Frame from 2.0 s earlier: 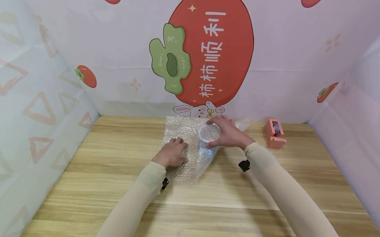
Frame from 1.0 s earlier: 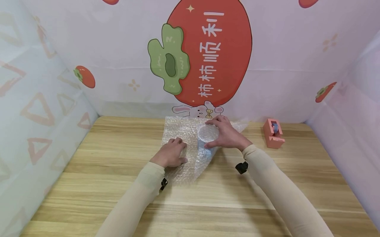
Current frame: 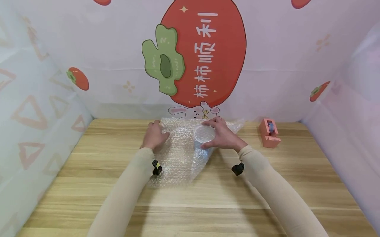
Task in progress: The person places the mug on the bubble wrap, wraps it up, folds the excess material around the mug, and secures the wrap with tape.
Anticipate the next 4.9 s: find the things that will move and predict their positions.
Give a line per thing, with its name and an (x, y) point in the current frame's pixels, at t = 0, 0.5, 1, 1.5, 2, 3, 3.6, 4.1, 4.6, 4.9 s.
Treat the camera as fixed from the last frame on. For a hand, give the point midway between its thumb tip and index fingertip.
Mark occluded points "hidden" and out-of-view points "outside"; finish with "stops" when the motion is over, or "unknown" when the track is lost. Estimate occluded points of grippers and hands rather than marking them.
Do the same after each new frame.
clear bubble wrap sheet: (186, 148) (186, 148) (186, 148) (187, 148) (187, 149) (193, 152) (196, 153) (198, 154) stops
left hand: (161, 127) (163, 125) (166, 122) (173, 119) (175, 120) (192, 126) (199, 133) (203, 141) (203, 144) (204, 145)

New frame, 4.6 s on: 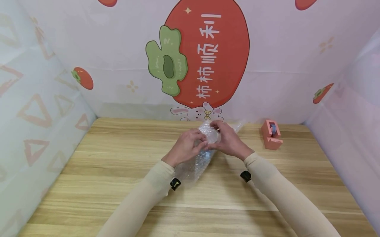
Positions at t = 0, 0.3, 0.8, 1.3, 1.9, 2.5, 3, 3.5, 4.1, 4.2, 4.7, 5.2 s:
clear bubble wrap sheet: (201, 154) (201, 153) (201, 154) (202, 154) (203, 153) (204, 151) (204, 148) (205, 147) (207, 146) stops
left hand: (205, 144) (206, 145) (205, 147) (206, 147) (204, 136) (204, 136) (204, 134) (205, 134) (207, 134) stops
right hand: (205, 137) (207, 139) (209, 136) (210, 135) (210, 135) (214, 136) (215, 142) (215, 142) (221, 136) (221, 135) (223, 138) (223, 141)

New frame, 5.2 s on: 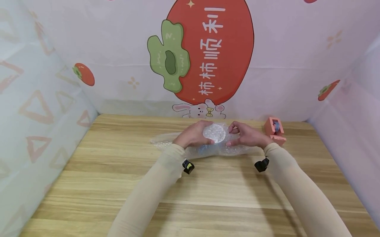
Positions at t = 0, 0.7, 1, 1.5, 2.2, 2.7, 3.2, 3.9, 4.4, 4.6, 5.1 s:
right hand: (225, 139) (228, 137) (229, 142) (226, 144) (226, 140) (225, 144) (225, 145) (229, 139) (231, 133) (230, 128) (224, 128)

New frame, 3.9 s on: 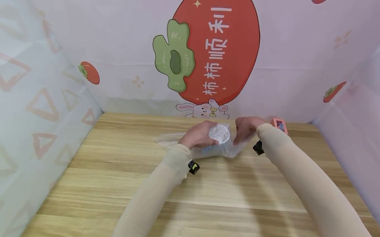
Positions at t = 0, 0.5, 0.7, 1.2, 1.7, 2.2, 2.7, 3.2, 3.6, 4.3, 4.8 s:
clear bubble wrap sheet: (217, 144) (217, 144) (218, 144) (215, 144) (213, 144) (214, 145) (211, 147) (206, 155) (208, 158) (216, 158) (216, 157)
left hand: (215, 133) (215, 133) (216, 133) (216, 131) (216, 132) (217, 132) (211, 129) (205, 134) (204, 134) (209, 130) (212, 134)
right hand: (233, 139) (235, 134) (234, 129) (228, 128) (222, 133) (224, 137) (216, 142) (215, 141) (217, 138) (220, 135) (220, 136)

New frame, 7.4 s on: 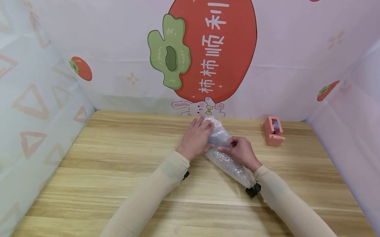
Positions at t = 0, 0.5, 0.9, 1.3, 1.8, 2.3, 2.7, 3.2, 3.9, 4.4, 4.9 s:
clear bubble wrap sheet: (223, 150) (222, 148) (222, 148) (220, 145) (220, 146) (220, 145) (218, 140) stops
right hand: (220, 150) (226, 149) (224, 149) (224, 148) (226, 171) (227, 169) (229, 157) (220, 141) (217, 131) stops

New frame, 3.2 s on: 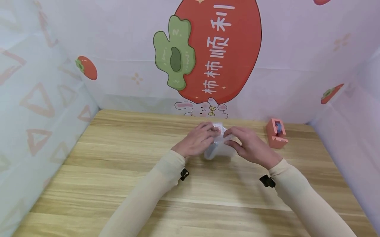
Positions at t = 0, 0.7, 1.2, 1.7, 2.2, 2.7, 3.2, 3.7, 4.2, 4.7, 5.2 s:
right hand: (223, 142) (220, 132) (220, 133) (221, 130) (220, 131) (221, 131) (220, 130) (221, 130) (221, 131) (222, 135) (219, 135)

